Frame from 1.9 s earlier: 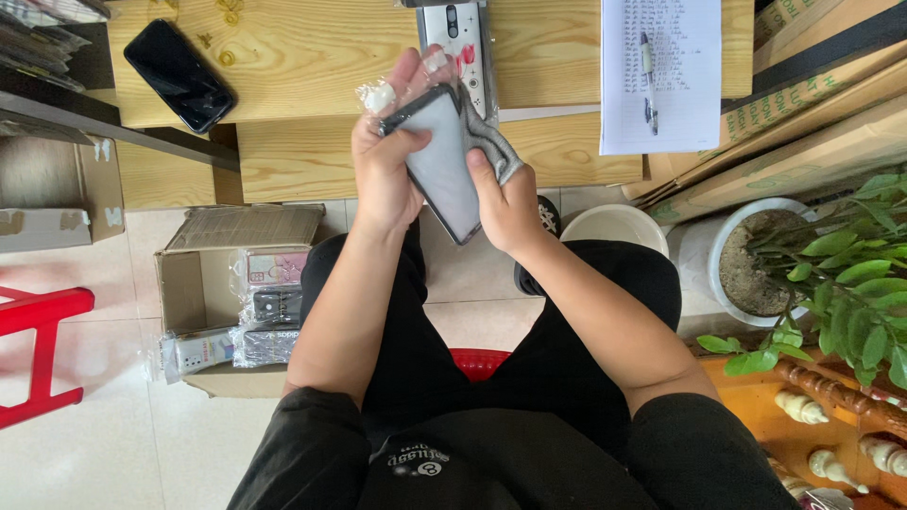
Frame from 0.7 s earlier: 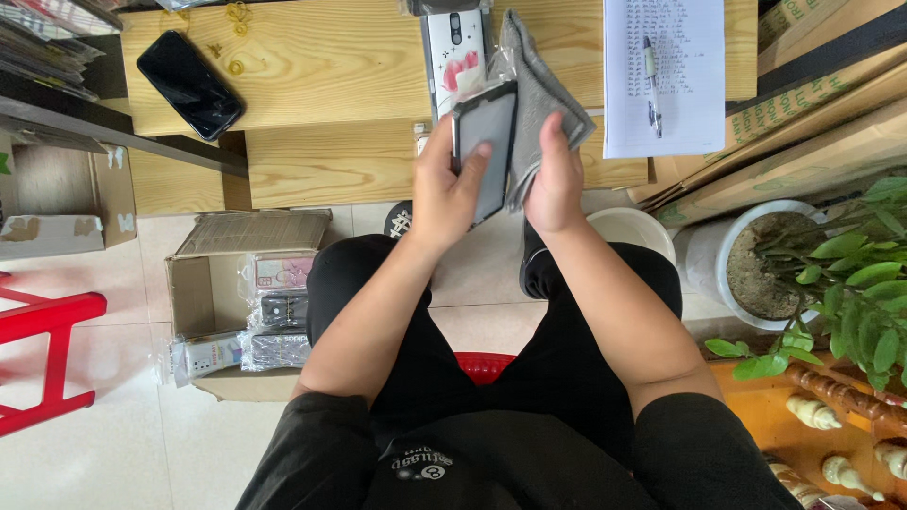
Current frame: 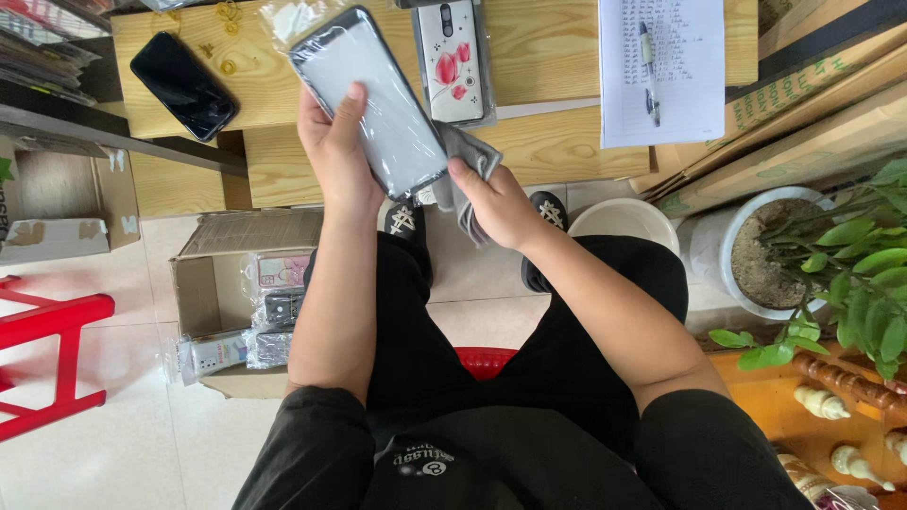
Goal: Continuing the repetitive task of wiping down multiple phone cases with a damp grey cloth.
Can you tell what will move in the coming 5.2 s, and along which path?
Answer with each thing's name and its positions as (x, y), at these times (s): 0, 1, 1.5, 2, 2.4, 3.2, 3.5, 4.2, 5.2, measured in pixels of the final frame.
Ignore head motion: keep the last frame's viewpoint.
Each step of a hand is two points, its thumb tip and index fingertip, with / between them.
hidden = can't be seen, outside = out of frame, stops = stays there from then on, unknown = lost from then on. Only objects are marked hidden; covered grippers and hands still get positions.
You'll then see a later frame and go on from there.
blue-flower phone case in plastic sleeve: (368, 102) (393, 86) (354, 80) (462, 126) (508, 167) (471, 99) (500, 186) (528, 170) (496, 149)
grey cleaning cloth: (468, 167) (500, 157) (457, 153) (528, 123) (583, 62) (476, 131) (518, 100) (597, 60) (607, 68)
left hand: (359, 91)/(346, 70) (416, 107)/(389, 69) (382, 93)/(361, 64) (481, 146)/(466, 104) (509, 183)/(509, 148) (440, 129)/(484, 115) (502, 158)/(536, 142) (516, 164)/(533, 130) (481, 164)/(491, 111)
right hand: (454, 166)/(435, 148) (491, 130)/(494, 122) (451, 176)/(452, 127) (508, 135)/(524, 71) (614, 81)/(609, 45) (435, 204)/(430, 135) (509, 128)/(512, 57) (649, 82)/(621, 40) (670, 68)/(663, 63)

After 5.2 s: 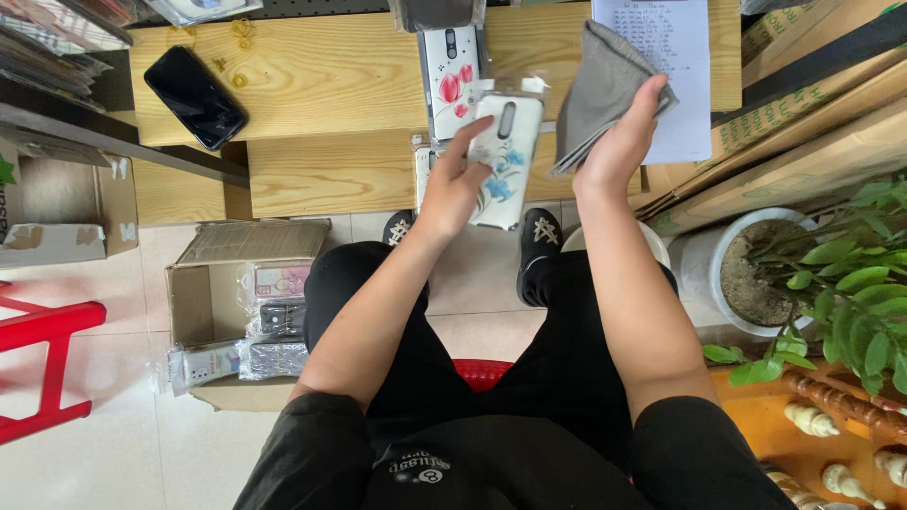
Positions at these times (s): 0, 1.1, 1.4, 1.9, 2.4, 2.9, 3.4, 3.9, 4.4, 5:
blue-flower phone case in plastic sleeve: (500, 160) (474, 72) (474, 79) (466, 66) stops
grey cleaning cloth: (604, 91) (584, 100) (577, 104) (534, 128) (486, 128) (484, 134) (487, 145) (477, 148) (516, 133) (581, 103)
yellow-daisy phone case in plastic sleeve: (424, 174) (424, 174) (424, 174) (424, 174) (424, 174) (424, 174) (424, 174) (424, 174) (433, 162) (438, 156)
left hand: (483, 177)/(495, 127) (458, 88)/(439, 36) (466, 88)/(444, 35) (469, 89)/(459, 66) (469, 116)/(452, 120) (455, 142)/(461, 91) (465, 137)/(451, 87) (436, 94)/(432, 71) (468, 107)/(476, 121) (468, 201)/(446, 170)
right hand: (662, 91)/(655, 87) (646, 87)/(610, 72) (641, 88)/(606, 71) (556, 107)/(553, 103) (529, 129)/(539, 91) (534, 136)/(539, 136) (546, 145)/(549, 124) (519, 119)/(482, 114) (561, 112)/(532, 97) (647, 64)/(631, 66)

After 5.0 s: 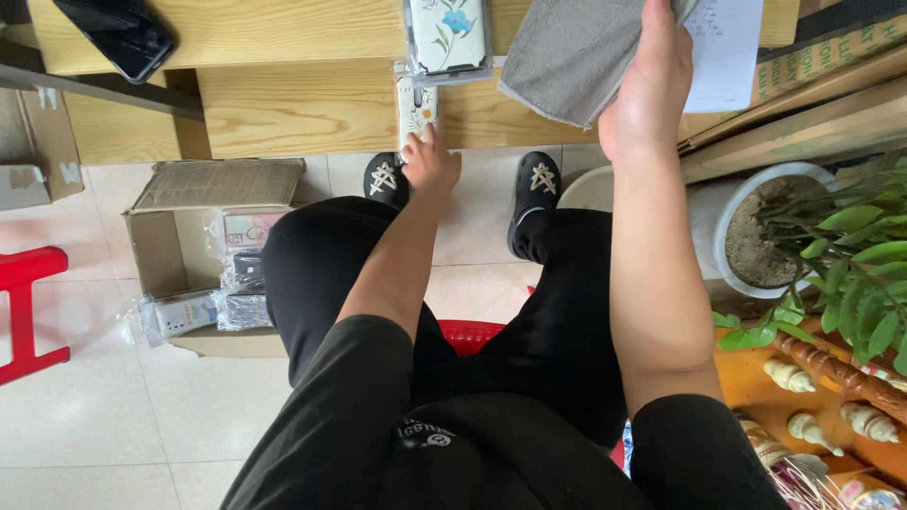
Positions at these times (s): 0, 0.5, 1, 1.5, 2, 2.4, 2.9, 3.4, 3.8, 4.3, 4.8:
grey cleaning cloth: (578, 51) (574, 36) outside (577, 65) (569, 86) (571, 9) (500, 69) (435, 145) (560, 93) (522, 67) (451, 131)
yellow-daisy phone case in plastic sleeve: (417, 113) (414, 104) (488, 104) (532, 69) (512, 80) (496, 86) (483, 100) (399, 28) (449, 66) (490, 142) (435, 44)
left hand: (454, 162)/(430, 126) (435, 149)/(388, 109) (507, 158)/(469, 142) (503, 180)/(512, 95) (496, 110)/(482, 75) (491, 114)/(482, 54) (447, 98)/(484, 66) (344, 52)/(422, 24) (422, 82)/(439, 28) (467, 112)/(502, 83) (364, 57)/(431, 36)
right hand: (659, 2)/(638, 4) outside outside (597, 35)/(595, 34) (568, 24)/(563, 52) (534, 90)/(549, 17) (455, 157)/(451, 78) (423, 221)/(396, 173) (600, 121)/(569, 71) (477, 149)/(466, 78) (422, 214)/(400, 157)

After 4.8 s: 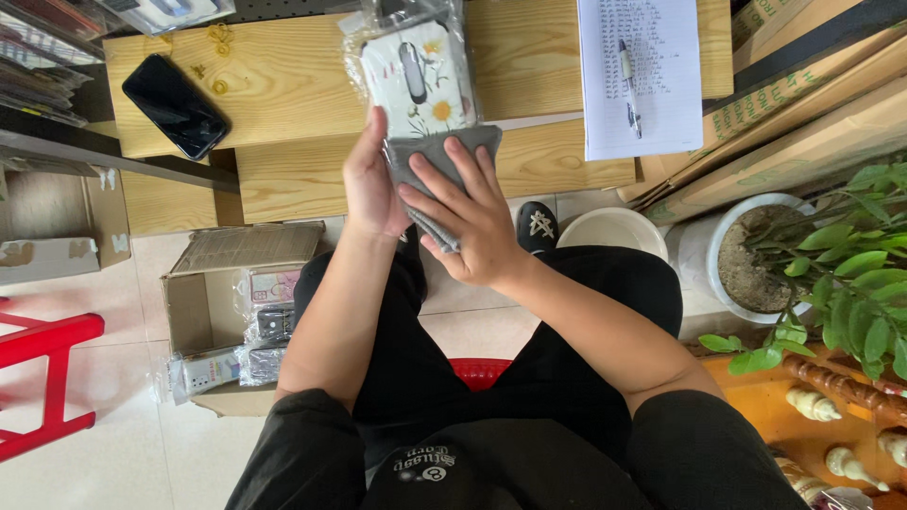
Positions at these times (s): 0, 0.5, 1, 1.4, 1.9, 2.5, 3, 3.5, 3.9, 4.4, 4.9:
grey cleaning cloth: (442, 170) (469, 195) (478, 187) (519, 143) (481, 187) (549, 121) (522, 136) (496, 168) (525, 105) (498, 166) (499, 119)
yellow-daisy phone case in plastic sleeve: (421, 99) (358, 86) (400, 87) (429, 112) (386, 92) (446, 108) (470, 131) (418, 102) (487, 151) (420, 111) (470, 181)
left hand: (365, 111)/(423, 92) (314, 97)/(346, 63) (445, 132)/(448, 133) (472, 151)/(469, 139) (430, 136)/(436, 142) (478, 162)/(477, 141) (480, 185)/(486, 164) (435, 157)/(423, 119) (482, 200)/(493, 137) (438, 158)/(417, 107) (476, 201)/(475, 113)
right hand: (419, 244)/(398, 193) (501, 163)/(480, 165) (499, 164)/(484, 147) (533, 139)/(513, 110) (501, 166)/(484, 151) (598, 97)/(561, 92) (532, 120)/(498, 113) (499, 129)/(496, 147) (537, 124)/(535, 116) (479, 138)/(463, 156) (487, 198)/(472, 133)

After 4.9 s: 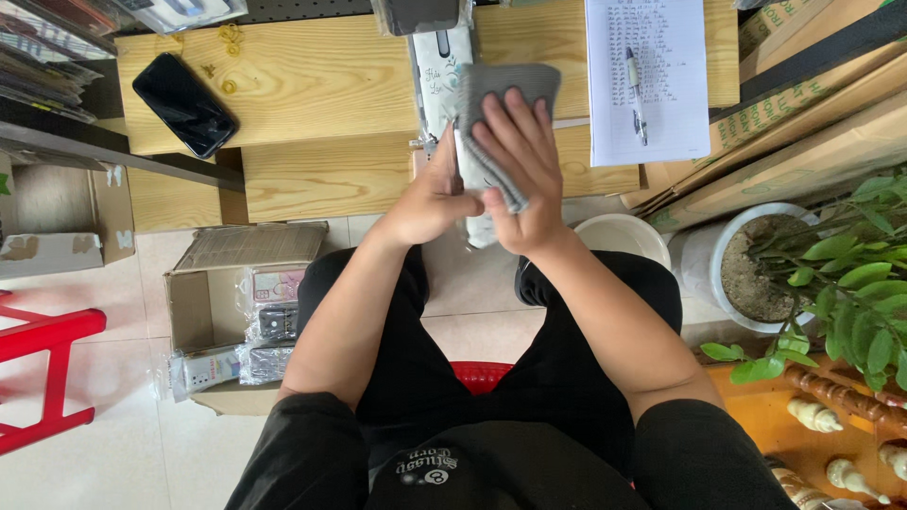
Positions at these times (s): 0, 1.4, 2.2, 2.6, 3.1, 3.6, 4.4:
grey cleaning cloth: (507, 120) (540, 121) (488, 150) (494, 144) (536, 113) (486, 127) (466, 147)
yellow-daisy phone case in plastic sleeve: (476, 181) (475, 176) (476, 176) (476, 176) (476, 190) (468, 211) (457, 216)
left hand: (481, 202)/(483, 114) (470, 187)/(496, 131) (485, 192)/(493, 195) (474, 191)/(489, 183) (473, 194)/(482, 111) (476, 203)/(480, 127) (472, 185)/(481, 109)
right hand: (493, 198)/(480, 133) (566, 121)/(557, 154) (455, 208)/(436, 159) (504, 161)/(485, 122) (532, 158)/(529, 107) (495, 175)/(473, 133) (478, 198)/(460, 144)

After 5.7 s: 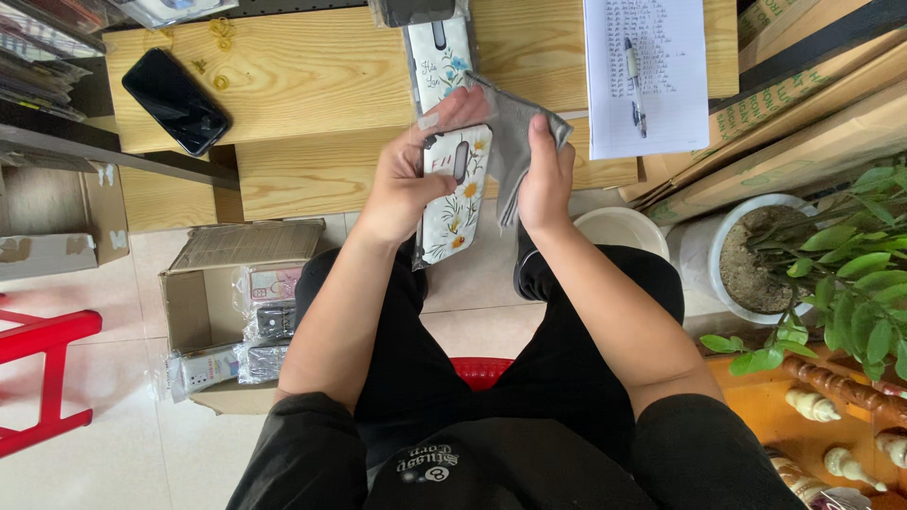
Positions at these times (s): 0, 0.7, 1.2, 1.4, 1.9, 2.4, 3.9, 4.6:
grey cleaning cloth: (522, 139) (520, 126) (516, 115) (484, 136) (506, 128) (520, 125) (551, 104) (478, 142)
yellow-daisy phone case in plastic sleeve: (455, 193) (475, 210) (465, 195) (466, 227) (454, 198) (465, 182) (479, 174) (481, 116)
left hand: (461, 196)/(462, 99) (480, 208)/(493, 121) (470, 184)/(477, 105) (481, 196)/(495, 146) (458, 189)/(461, 108) (465, 156)/(459, 104) (441, 132)/(463, 124) (420, 126)/(466, 100)
right hand: (542, 127)/(535, 137) (518, 124)/(514, 97) (519, 154)/(500, 116) (461, 204)/(437, 154) (515, 152)/(495, 120) (528, 154)/(515, 102) (580, 126)/(567, 121) (447, 203)/(437, 144)

